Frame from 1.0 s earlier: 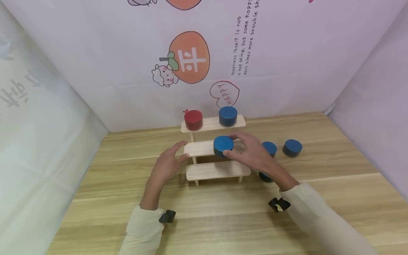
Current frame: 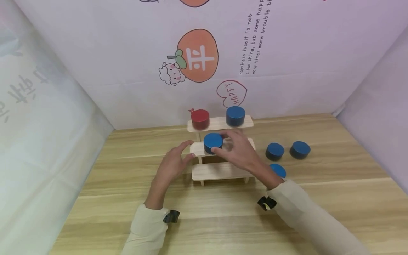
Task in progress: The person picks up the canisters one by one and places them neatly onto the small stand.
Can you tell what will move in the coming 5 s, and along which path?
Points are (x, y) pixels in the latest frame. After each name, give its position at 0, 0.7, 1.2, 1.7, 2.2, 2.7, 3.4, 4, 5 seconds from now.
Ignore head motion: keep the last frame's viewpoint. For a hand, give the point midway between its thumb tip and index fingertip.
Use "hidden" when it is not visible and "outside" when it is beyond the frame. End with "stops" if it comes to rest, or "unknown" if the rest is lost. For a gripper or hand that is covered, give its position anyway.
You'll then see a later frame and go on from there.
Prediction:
blue round canister: (214, 143) (205, 144) stops
right hand: (219, 141) (210, 143) (209, 142) (216, 143) (240, 144) (260, 149) (282, 157) (297, 164) (284, 172)

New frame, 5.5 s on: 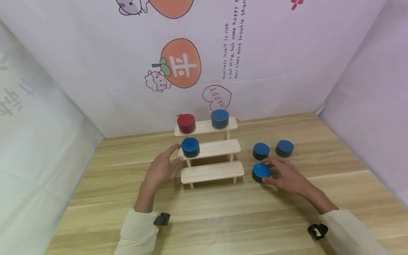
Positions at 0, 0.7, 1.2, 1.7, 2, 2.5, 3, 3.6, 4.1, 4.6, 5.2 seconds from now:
blue round canister: (261, 172) (259, 167) (259, 160) (254, 152) (248, 148) (236, 143) (228, 144) (224, 144) stops
right hand: (265, 171) (264, 165) (264, 158) (259, 151) (253, 146) (240, 141) (232, 141) (229, 141) (228, 141) (229, 141) (245, 140)

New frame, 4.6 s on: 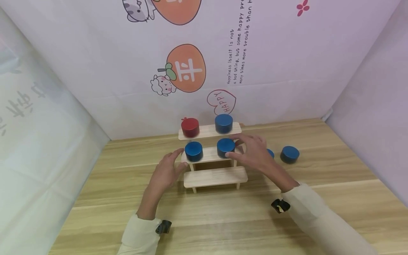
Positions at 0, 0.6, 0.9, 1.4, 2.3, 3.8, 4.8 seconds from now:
left hand: (189, 156) (187, 159) (187, 162) (186, 165) (188, 178) stops
right hand: (233, 146) (249, 145) (256, 146) (270, 148) (291, 151) (302, 150) (296, 149)

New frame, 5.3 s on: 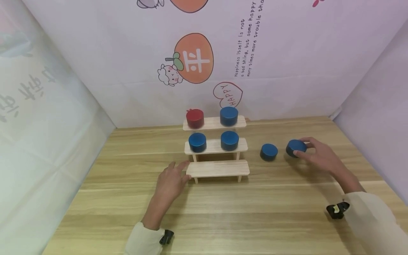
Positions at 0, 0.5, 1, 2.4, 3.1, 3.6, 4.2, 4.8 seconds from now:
blue round canister: (296, 148) (290, 147) (282, 148) (240, 162) (220, 169) (207, 169) (201, 167) (199, 167)
right hand: (301, 145) (295, 144) (286, 146) (244, 162) (224, 168) (211, 168) (204, 166) (204, 165)

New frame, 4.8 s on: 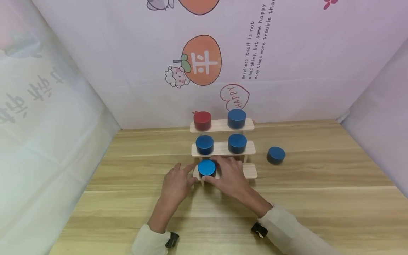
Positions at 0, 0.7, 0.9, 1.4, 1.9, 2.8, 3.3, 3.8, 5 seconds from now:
right hand: (211, 168) (226, 168) (235, 168) (255, 163) (272, 156) (290, 155) (292, 151) (283, 151) (280, 154)

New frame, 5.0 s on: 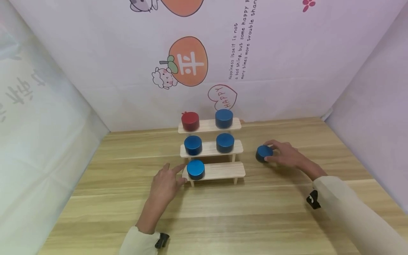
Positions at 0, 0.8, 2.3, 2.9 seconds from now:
blue round canister: (264, 154) (262, 155) (241, 166) (231, 168)
right hand: (267, 152) (266, 154) (244, 164) (235, 166)

